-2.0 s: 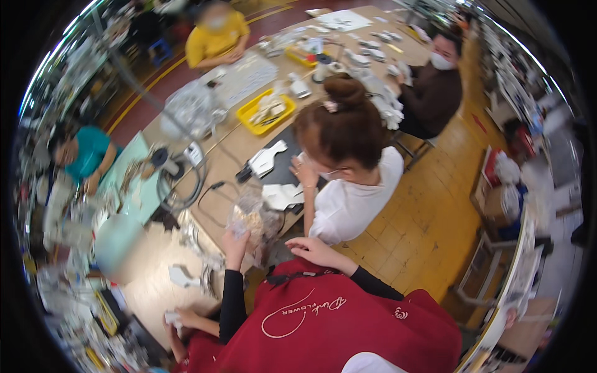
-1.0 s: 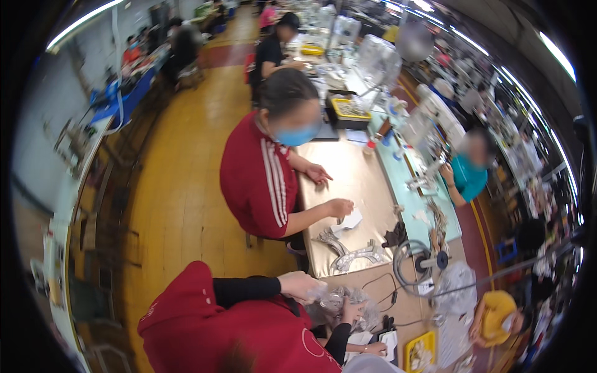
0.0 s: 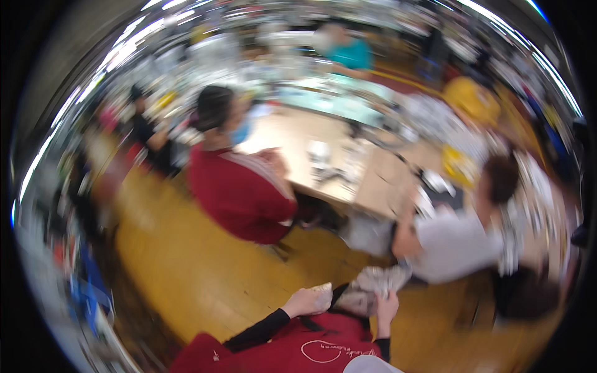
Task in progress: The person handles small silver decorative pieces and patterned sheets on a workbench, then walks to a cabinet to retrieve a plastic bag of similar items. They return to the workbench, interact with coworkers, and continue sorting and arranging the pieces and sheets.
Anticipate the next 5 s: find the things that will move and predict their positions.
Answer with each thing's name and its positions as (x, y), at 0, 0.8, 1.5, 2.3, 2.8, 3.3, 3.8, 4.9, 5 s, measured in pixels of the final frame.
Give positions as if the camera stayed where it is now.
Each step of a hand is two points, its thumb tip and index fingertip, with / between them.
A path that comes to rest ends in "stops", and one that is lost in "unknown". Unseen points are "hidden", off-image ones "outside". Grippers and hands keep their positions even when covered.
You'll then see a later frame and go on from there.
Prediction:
large clear plastic bag: (375, 287) outside outside hidden (554, 311) (563, 276) (561, 274) (541, 251) (542, 251)
small bag of cream pieces: (321, 297) (421, 371) (503, 355) (540, 331) (549, 304) (556, 294) (557, 290) (554, 270) (554, 264)
left hand: (324, 308)/(325, 298) outside/(407, 363) (494, 358)/(492, 353) (532, 335)/(532, 331) (543, 308)/(542, 304) (550, 299)/(547, 299) (551, 295)/(548, 295) (549, 274)/(545, 274) (548, 268)/(545, 268)
right hand: (376, 292)/(387, 289) outside outside unknown

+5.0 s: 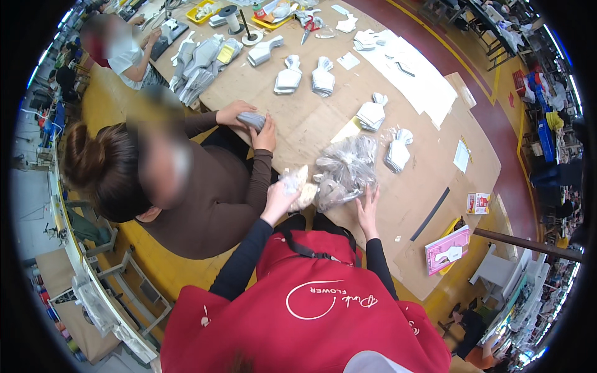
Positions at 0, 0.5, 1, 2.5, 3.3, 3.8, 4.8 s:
small bag of cream pieces: (299, 188) (310, 144) (306, 152) stops
left hand: (300, 192)/(294, 186) (313, 172)/(292, 154) (286, 231)/(286, 226) (266, 246)/(260, 247) (277, 275)/(277, 276) (261, 303)/(262, 302) (236, 288)/(240, 284)
right hand: (356, 201)/(367, 185) (348, 210)/(348, 189) (348, 207)/(340, 184) (351, 221)/(354, 205) (340, 204)/(345, 185) (340, 200)/(343, 176) (344, 188)/(340, 186)

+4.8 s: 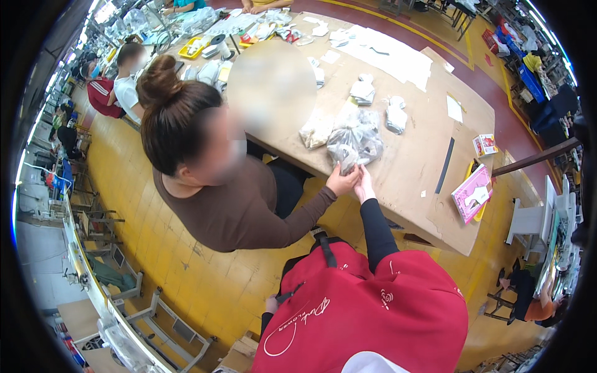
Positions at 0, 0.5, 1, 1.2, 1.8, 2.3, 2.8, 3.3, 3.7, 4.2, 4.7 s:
left hand: (274, 296)/(278, 292) (272, 295)/(275, 291) (273, 292)/(278, 287) (278, 289)/(283, 283) (378, 194)/(382, 186) (375, 210)/(376, 203) (371, 224)/(372, 219) (364, 217)/(367, 213) (355, 157)/(357, 148) (348, 170)/(353, 153) (356, 186)/(356, 179)
right hand: (359, 164)/(355, 165) (350, 158)/(361, 158) (362, 159)/(372, 160) (363, 163)/(375, 160) (358, 161)/(358, 158) (360, 173)/(357, 170) (359, 175)/(358, 168) (355, 174)/(358, 167) (362, 137)/(355, 129) (375, 157)/(368, 148) (371, 155)/(373, 154)

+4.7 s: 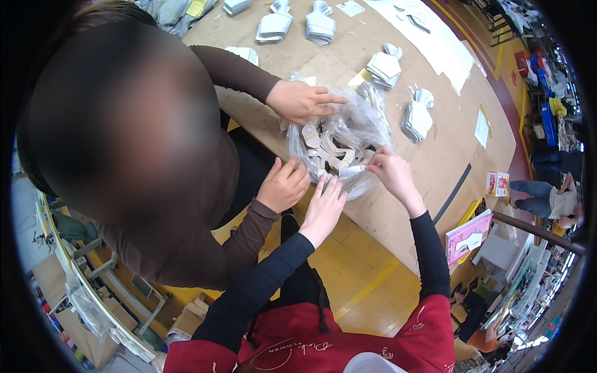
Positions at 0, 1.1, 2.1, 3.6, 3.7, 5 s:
banded stack of white rectangular pieces: (354, 172) (345, 155) hidden hidden hidden (398, 176)
left hand: (338, 202)/(341, 192) (328, 209)/(332, 191) (320, 274)/(317, 272) (284, 286)/(290, 280) (288, 275)/(294, 270) (319, 147)/(310, 141)
right hand: (371, 165)/(375, 164) (361, 149)/(364, 150) (292, 232)/(290, 232) (361, 146)/(358, 139) (358, 146)/(356, 136) (411, 177)/(400, 173)

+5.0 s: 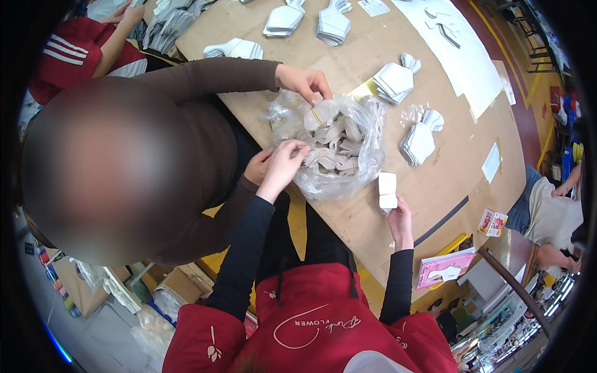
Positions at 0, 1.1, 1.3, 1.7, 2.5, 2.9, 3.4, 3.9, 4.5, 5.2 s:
banded stack of white rectangular pieces: (388, 191) (393, 158) stops
small bundle of grey oval pieces: hidden hidden hidden hidden (358, 142) (420, 211) stops
small banded bundle of grey pieces: hidden hidden hidden hidden (274, 100) (307, 150) (364, 206) (357, 210) stops
left hand: (308, 153)/(303, 144) (316, 199)/(317, 185) (316, 199)/(316, 185) (319, 179)/(316, 167) (282, 114)/(268, 89) (315, 159)/(303, 143) (359, 218)/(359, 201) (318, 190)/(308, 166) (344, 208)/(346, 191) (319, 152)/(310, 133)
right hand: (400, 197)/(391, 189) (319, 152)/(313, 134) (315, 151)/(309, 136) (398, 208)/(411, 206) (358, 156)/(364, 138) (414, 210)/(423, 203) (358, 172)/(359, 152) (368, 185)/(370, 171) (380, 179)/(385, 168) (357, 73)/(360, 67)

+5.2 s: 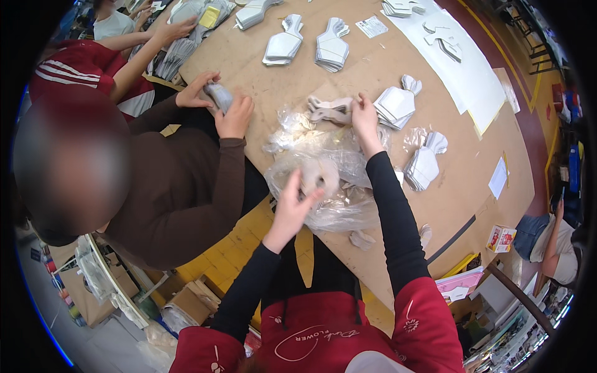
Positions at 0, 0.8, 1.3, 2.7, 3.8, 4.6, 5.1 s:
large clear plastic bag: (326, 182) (326, 182) (326, 182) (326, 182) (359, 207) (354, 206) (358, 212)
bundle of beige cutout pieces: (317, 177) (292, 91) stops
bundle of beige cutout pieces: hidden hidden (312, 184) (314, 99) stops
bundle of beige cutout pieces: hidden hidden (367, 191) (347, 102) stops
bundle of beige cutout pieces: hidden hidden hidden hidden hidden (432, 200) (368, 124)
left hand: (320, 186)/(311, 166) (309, 198)/(318, 188) (306, 196)/(301, 180) (336, 174)/(341, 167) (346, 183)/(356, 176) (366, 202)/(374, 184) (334, 211)/(347, 195)
right hand: (358, 99)/(361, 93) (359, 193)/(358, 178) (377, 203)/(386, 183) (363, 186)/(363, 173) (399, 200)/(396, 184) (436, 201)/(442, 174) (358, 279)/(347, 275)

